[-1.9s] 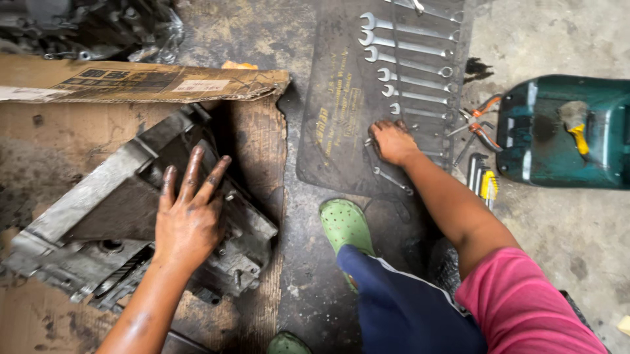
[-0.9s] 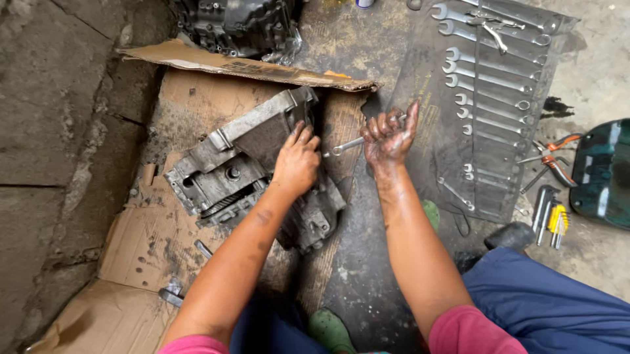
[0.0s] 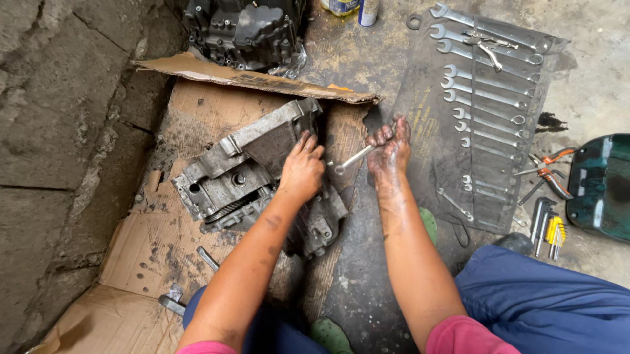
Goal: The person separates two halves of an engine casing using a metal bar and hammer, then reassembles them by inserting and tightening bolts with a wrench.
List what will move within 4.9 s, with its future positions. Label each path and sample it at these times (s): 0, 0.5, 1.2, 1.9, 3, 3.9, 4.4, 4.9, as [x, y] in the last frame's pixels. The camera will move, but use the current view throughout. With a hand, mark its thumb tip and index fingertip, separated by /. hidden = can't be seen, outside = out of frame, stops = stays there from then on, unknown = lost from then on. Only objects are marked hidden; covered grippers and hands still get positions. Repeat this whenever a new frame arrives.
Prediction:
silver combination wrench: [365, 151] [365, 145] [357, 144] [354, 137] [357, 147] [340, 156] [339, 166] [349, 167]
right hand: [405, 113]/[397, 116] [411, 103]/[391, 111] [373, 113]/[369, 109] [383, 102]/[374, 101] [399, 111]/[386, 114] [352, 127]/[353, 130] [335, 151]/[331, 150] [349, 171]/[362, 175]

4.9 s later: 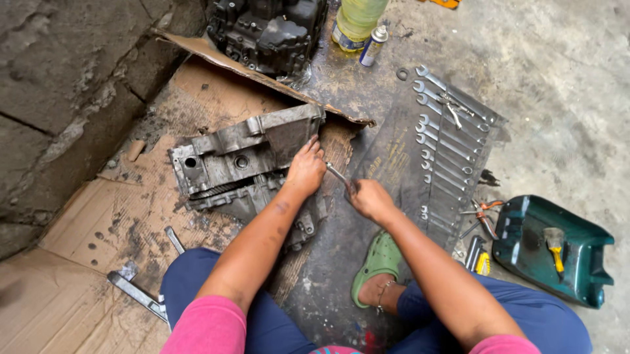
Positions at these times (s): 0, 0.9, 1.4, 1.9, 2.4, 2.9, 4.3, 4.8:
silver combination wrench: [342, 178] [340, 165] [336, 163] [344, 165] [341, 165] [337, 166] [335, 182] [334, 178]
left hand: [324, 165]/[320, 164] [321, 162]/[319, 167] [321, 160]/[315, 151] [344, 169]/[306, 164] [332, 157]/[300, 167] [315, 158]/[298, 164] [299, 166]/[290, 167] [306, 162]/[305, 172]
right hand: [342, 181]/[350, 188] [346, 171]/[351, 171] [345, 166]/[337, 160] [354, 165]/[348, 161] [347, 171]/[340, 163] [342, 174]/[337, 165] [338, 194]/[326, 184] [338, 190]/[322, 176]

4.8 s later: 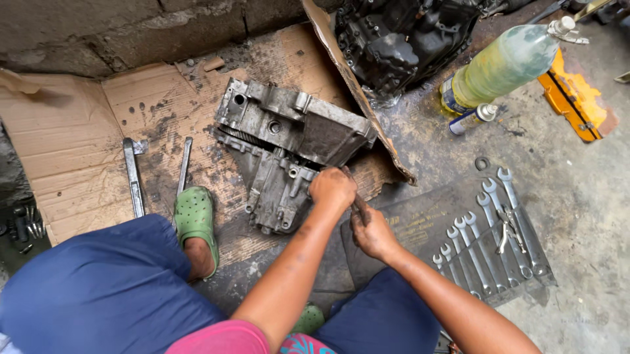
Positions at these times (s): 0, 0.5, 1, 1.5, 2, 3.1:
silver combination wrench: [358, 202] [355, 215] [354, 227] [353, 230] [365, 212] [358, 219]
left hand: [347, 170]/[340, 179] [352, 192]/[350, 196] [349, 203]/[346, 200] [354, 210]/[350, 209] [351, 208]/[347, 206] [357, 210]/[350, 206]
right hand: [354, 214]/[350, 192] [354, 229]/[354, 207] [349, 238]/[352, 216] [349, 242]/[354, 218] [372, 218]/[356, 208] [362, 230]/[351, 217]

